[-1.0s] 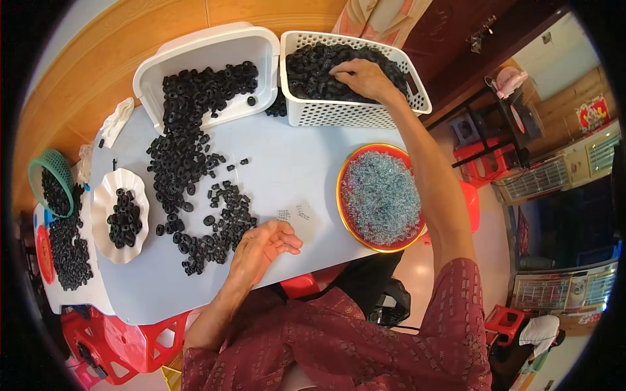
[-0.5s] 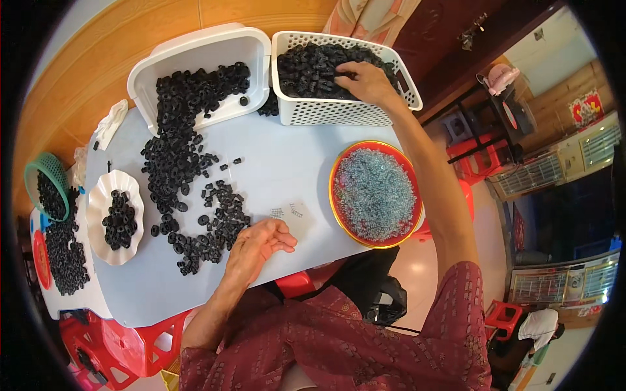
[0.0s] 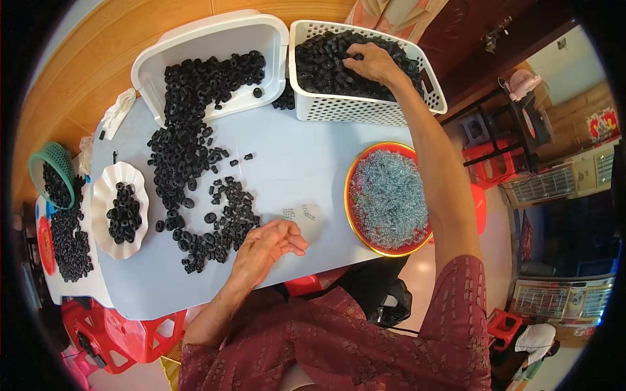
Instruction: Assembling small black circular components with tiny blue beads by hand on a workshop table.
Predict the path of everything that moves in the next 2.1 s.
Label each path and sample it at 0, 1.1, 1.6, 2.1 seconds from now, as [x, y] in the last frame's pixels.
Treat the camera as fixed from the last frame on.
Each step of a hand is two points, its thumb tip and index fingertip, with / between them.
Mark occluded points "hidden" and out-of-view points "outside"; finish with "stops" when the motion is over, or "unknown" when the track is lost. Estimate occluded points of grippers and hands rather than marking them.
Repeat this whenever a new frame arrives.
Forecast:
heap of assembled black components: [352, 66] [352, 66] [349, 63] [324, 93]
left hand: [280, 224]/[298, 233] [286, 226]/[301, 234] [296, 223]/[308, 230] [285, 258]/[297, 265]
right hand: [343, 63]/[347, 54] [379, 81]/[375, 79] [387, 72]/[388, 67] [247, 206]/[236, 200]

